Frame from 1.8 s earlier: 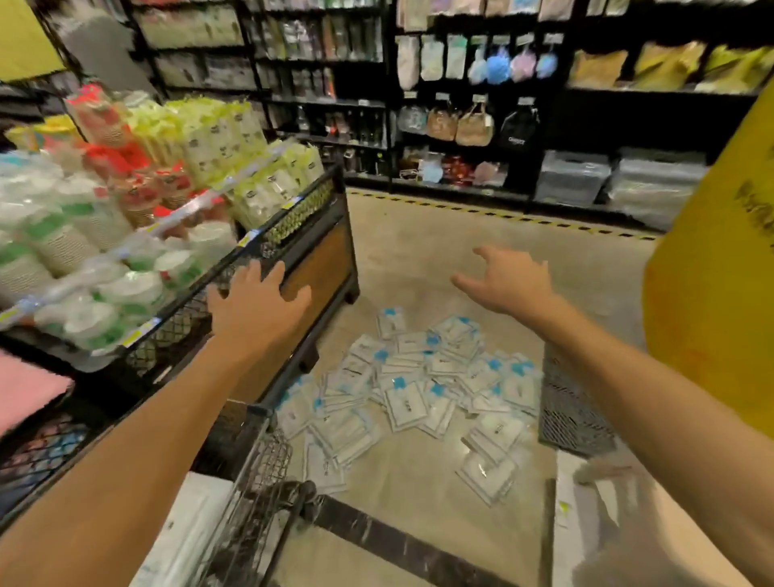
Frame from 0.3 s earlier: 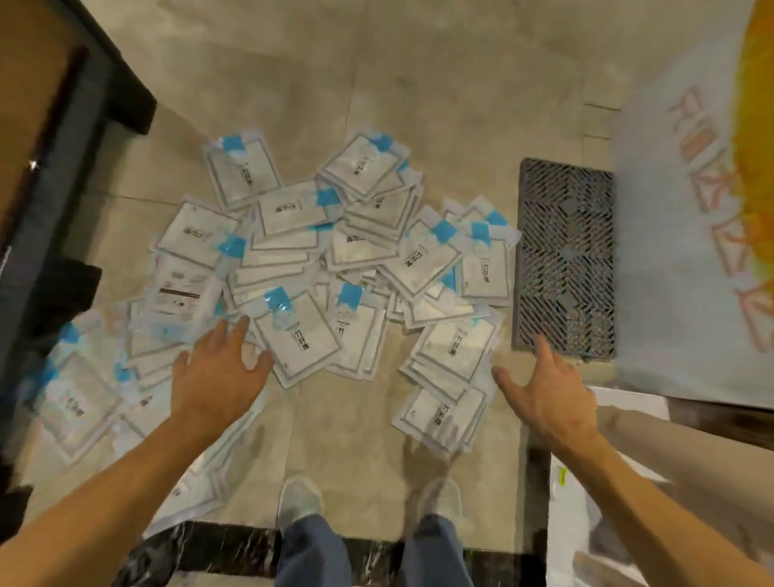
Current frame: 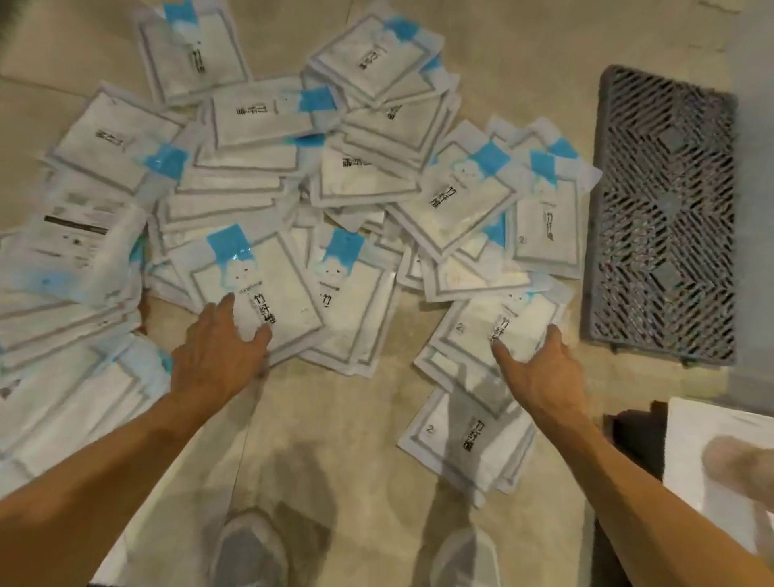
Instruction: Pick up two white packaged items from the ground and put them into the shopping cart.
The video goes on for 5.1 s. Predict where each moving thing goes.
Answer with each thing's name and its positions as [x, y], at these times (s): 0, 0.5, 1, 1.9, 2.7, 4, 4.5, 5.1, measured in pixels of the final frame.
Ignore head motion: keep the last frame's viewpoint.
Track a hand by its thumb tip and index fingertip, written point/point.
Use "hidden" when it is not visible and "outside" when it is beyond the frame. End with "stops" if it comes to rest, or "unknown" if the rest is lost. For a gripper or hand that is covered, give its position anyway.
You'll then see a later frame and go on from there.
white cloth packet with blue tab: [252, 290] [257, 296] [255, 318] hidden hidden hidden hidden hidden
white cloth packet with blue tab: [502, 321] [494, 331] [489, 356] hidden hidden hidden hidden hidden
left hand: [269, 323]/[229, 298] [263, 314]/[218, 313] [258, 336]/[244, 329] unknown
right hand: [496, 340]/[550, 328] [487, 325]/[540, 363] [481, 366]/[499, 362] unknown

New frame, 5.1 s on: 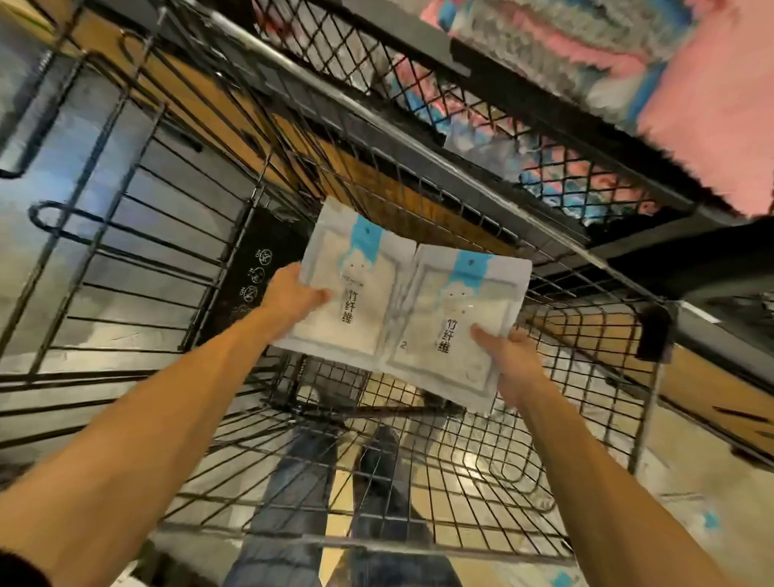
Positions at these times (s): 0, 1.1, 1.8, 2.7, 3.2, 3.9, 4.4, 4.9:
white cloth packet with blue tab: [453, 324] [437, 317] stops
left hand: [332, 296]/[320, 279] [391, 231]/[359, 175] unknown
right hand: [468, 333]/[474, 329] [493, 281]/[539, 241] unknown

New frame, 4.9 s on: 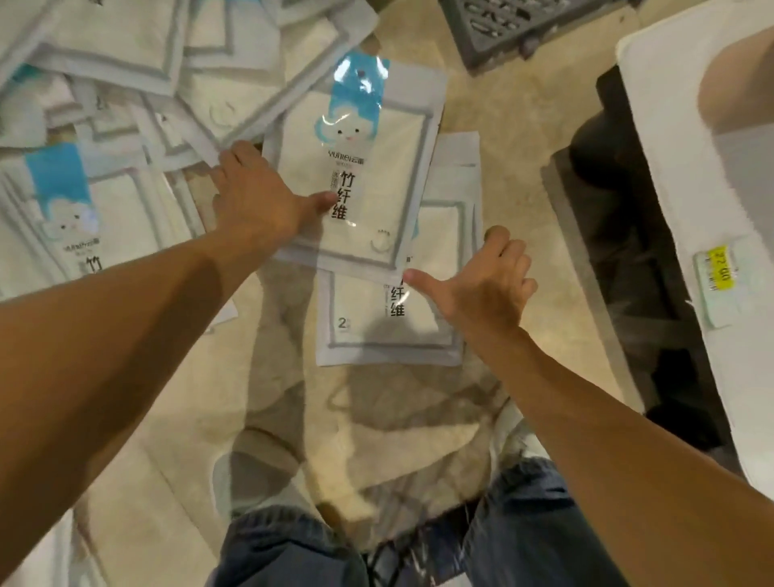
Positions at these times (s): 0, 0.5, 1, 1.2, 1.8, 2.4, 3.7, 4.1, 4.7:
white cloth packet with blue tab: [351, 169] [328, 206] [238, 230] outside hidden hidden hidden hidden hidden
white cloth packet with blue tab: [393, 303] [436, 270] [496, 242] [568, 103] hidden hidden hidden hidden hidden
left hand: [337, 195]/[250, 157] [303, 221]/[283, 201] [202, 251]/[167, 215] outside unknown
right hand: [404, 272]/[488, 243] [446, 263]/[489, 262] [523, 248]/[529, 217] [653, 82]/[645, 45] unknown

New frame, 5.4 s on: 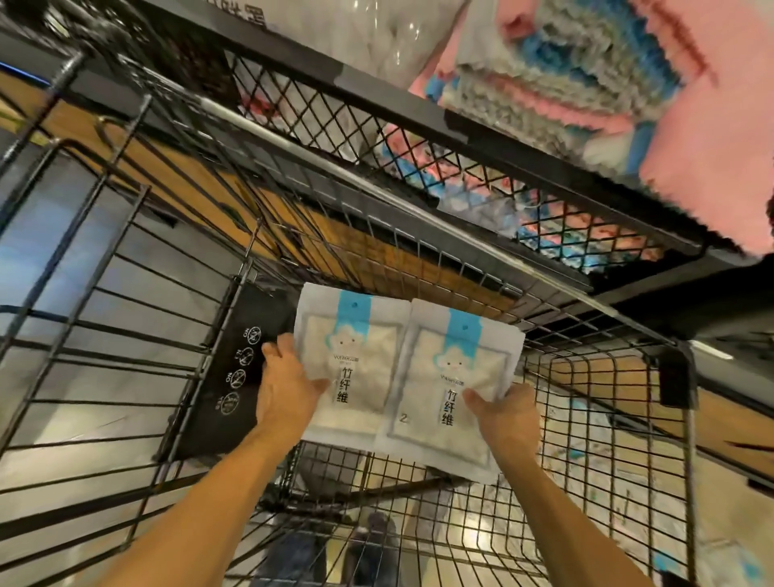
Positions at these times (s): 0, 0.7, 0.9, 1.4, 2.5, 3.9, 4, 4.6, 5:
white cloth packet with blue tab: [347, 367] [347, 385] stops
left hand: [331, 386]/[296, 347] [390, 285]/[362, 209] [541, 106]/outside unknown
right hand: [465, 390]/[499, 397] [533, 342]/[572, 294] [770, 266]/outside unknown

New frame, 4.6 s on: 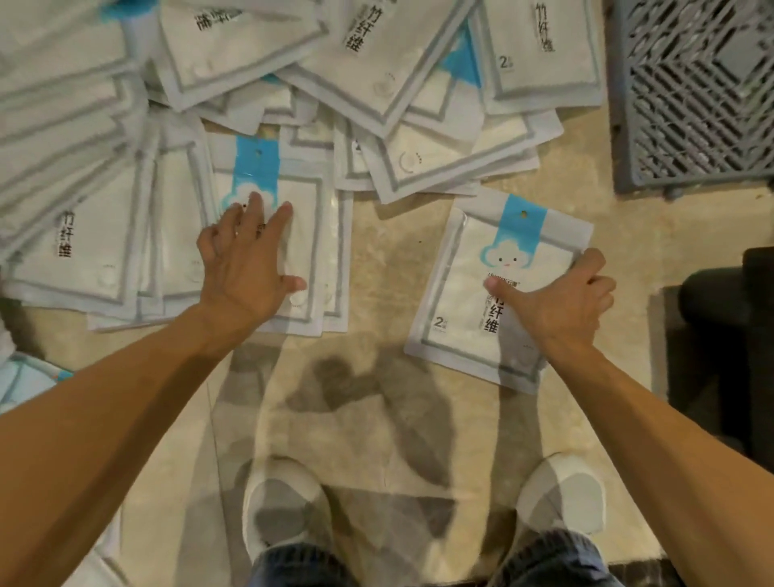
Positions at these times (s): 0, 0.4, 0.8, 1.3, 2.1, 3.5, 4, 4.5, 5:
white cloth packet with blue tab: [272, 236] [322, 264] [297, 268] [276, 273] hidden hidden hidden hidden hidden
white cloth packet with blue tab: [498, 290] [488, 288] [492, 290] [522, 295] hidden hidden hidden hidden hidden
left hand: [304, 277]/[282, 202] [330, 286]/[257, 208] [318, 277]/[244, 257] [276, 290]/[251, 256] unknown
right hand: [486, 282]/[574, 260] [492, 280]/[560, 281] [501, 288]/[522, 284] [549, 279]/[561, 260] unknown

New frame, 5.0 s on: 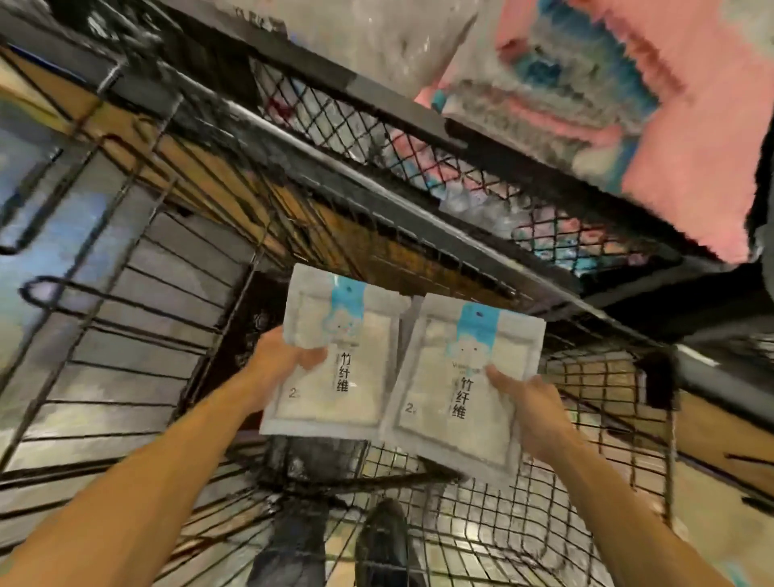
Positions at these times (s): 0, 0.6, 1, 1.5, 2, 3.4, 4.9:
white cloth packet with blue tab: [339, 357] [355, 356] [343, 378] [343, 378] [343, 378] hidden hidden
white cloth packet with blue tab: [466, 385] [445, 383] [450, 395] [450, 395] [450, 395] hidden hidden
left hand: [326, 360]/[322, 338] [346, 354]/[322, 303] [381, 271]/[359, 225] unknown
right hand: [485, 374]/[490, 370] [465, 365]/[503, 350] [496, 320]/[530, 275] unknown

